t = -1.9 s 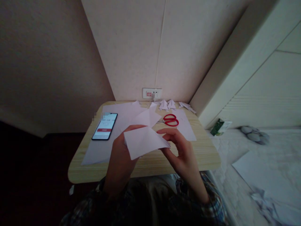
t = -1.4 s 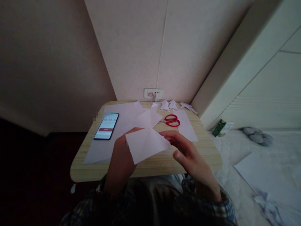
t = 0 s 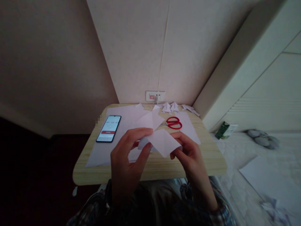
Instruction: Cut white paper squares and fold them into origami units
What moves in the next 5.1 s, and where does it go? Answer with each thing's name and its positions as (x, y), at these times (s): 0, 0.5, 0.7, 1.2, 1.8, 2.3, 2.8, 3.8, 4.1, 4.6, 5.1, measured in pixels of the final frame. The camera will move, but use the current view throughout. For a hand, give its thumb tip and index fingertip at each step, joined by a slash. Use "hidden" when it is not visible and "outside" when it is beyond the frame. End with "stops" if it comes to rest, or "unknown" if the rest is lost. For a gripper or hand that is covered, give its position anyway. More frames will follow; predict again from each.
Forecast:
folded white origami paper: (161, 142) (170, 145) (170, 147) (165, 159) (168, 160) (177, 154) (177, 157) (170, 153) (170, 150) (162, 132) (165, 139)
left hand: (149, 140)/(152, 134) (158, 144)/(163, 146) (159, 143)/(160, 145) (157, 139)/(157, 141) (156, 141)/(158, 142) (159, 146)/(163, 142) (159, 151)/(163, 143) (158, 139)/(155, 140) (161, 140)/(156, 138) (159, 139)/(154, 125) (165, 145)/(155, 131)
right hand: (166, 146)/(166, 142) (171, 144)/(170, 143) (170, 147)/(168, 145) (168, 153)/(162, 149) (170, 153)/(165, 150) (176, 151)/(172, 146) (176, 150)/(173, 148) (171, 153)/(164, 147) (171, 150)/(168, 136) (171, 140)/(169, 136) (172, 139)/(172, 141)

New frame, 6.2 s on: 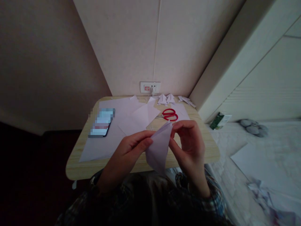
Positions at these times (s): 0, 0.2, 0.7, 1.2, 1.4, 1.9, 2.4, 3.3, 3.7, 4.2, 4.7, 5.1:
folded white origami paper: (159, 147) (159, 147) (161, 153) (159, 153) (158, 155) (155, 139) (155, 132) (155, 145) (159, 144) (151, 144) (154, 144) (162, 140)
left hand: (155, 136)/(163, 136) (156, 135)/(163, 135) (155, 133)/(165, 138) (155, 134)/(156, 134) (154, 137)/(155, 136) (145, 128)/(138, 130) (142, 130)/(134, 134) (150, 137)/(157, 132) (159, 140)/(158, 132) (155, 132)/(151, 124) (159, 143)/(152, 127) (159, 148)/(157, 132)
right hand: (164, 135)/(173, 132) (164, 135)/(172, 133) (163, 134)/(161, 139) (164, 138)/(153, 144) (162, 139)/(153, 144) (174, 129)/(177, 124) (169, 131)/(168, 131) (161, 136)/(159, 134) (166, 134)/(165, 134) (156, 142)/(156, 137) (156, 140)/(159, 142) (166, 134)/(169, 139)

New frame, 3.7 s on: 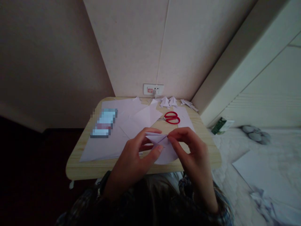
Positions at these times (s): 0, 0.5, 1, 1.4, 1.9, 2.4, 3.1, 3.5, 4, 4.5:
folded white origami paper: (163, 147) (154, 147) (157, 147) (166, 143) (165, 139) (165, 141) (161, 140) (160, 140) (157, 143) (163, 139)
left hand: (163, 144)/(162, 135) (159, 135)/(154, 127) (164, 147)/(156, 130) (163, 152)/(161, 135) (160, 145)/(161, 140) (156, 141)/(160, 143) (157, 134)/(155, 135) (156, 131)/(154, 134) (156, 135)/(157, 137) (159, 141)/(165, 146)
right hand: (169, 138)/(169, 138) (159, 145)/(159, 140) (159, 143)/(162, 145) (170, 138)/(172, 143) (168, 138)/(173, 140) (169, 138)/(173, 138) (161, 140)/(168, 146) (156, 142)/(161, 145) (166, 137)/(167, 139) (171, 135)/(172, 136)

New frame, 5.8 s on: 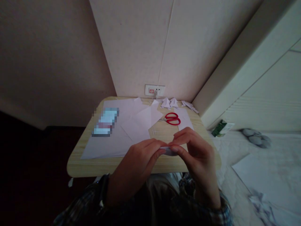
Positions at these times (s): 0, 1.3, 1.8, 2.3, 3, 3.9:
folded white origami paper: (167, 150) (161, 144) (160, 143) (164, 140) (161, 151) (159, 136)
left hand: (162, 147)/(170, 152) (154, 140)/(160, 142) (147, 132)/(158, 137) (159, 141)/(160, 133) (162, 151)/(161, 132) (152, 136)/(153, 131)
right hand: (168, 144)/(171, 150) (175, 138)/(172, 143) (172, 136)/(171, 142) (173, 132)/(174, 146) (159, 138)/(162, 153) (162, 140)/(163, 148)

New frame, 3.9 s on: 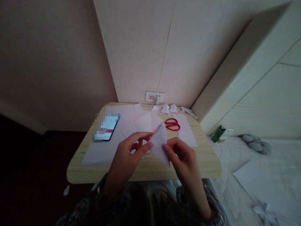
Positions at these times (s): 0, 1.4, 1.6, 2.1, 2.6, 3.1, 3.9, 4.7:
folded white origami paper: (159, 142) (158, 145) (159, 143) (159, 145) (156, 144) (157, 151) (161, 107) (168, 129)
left hand: (152, 142)/(153, 137) (154, 140)/(162, 143) (153, 139)/(157, 151) (153, 140)/(157, 145) (156, 139)/(156, 146) (156, 144)/(155, 153) (150, 95)/(150, 104) (149, 107)/(165, 95)
right hand: (162, 145)/(163, 153) (167, 141)/(163, 150) (169, 142)/(164, 153) (166, 143)/(163, 149) (158, 141)/(159, 147) (159, 143)/(159, 151) (170, 92)/(170, 110) (178, 105)/(178, 132)

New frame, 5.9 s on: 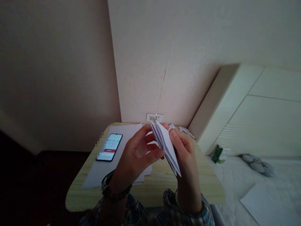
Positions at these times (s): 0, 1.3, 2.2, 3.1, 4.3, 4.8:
folded white origami paper: (166, 144) (156, 133) (162, 139) (161, 138) (155, 142) (158, 145)
left hand: (166, 149)/(166, 128) (158, 137)/(155, 121) (154, 144)/(156, 124) (152, 135)/(158, 128) (150, 137)/(155, 130) (154, 138)/(163, 135)
right hand: (168, 129)/(168, 147) (162, 143)/(161, 140) (182, 139)/(186, 121) (172, 136)/(165, 129) (168, 136)/(168, 134) (163, 143)/(160, 138)

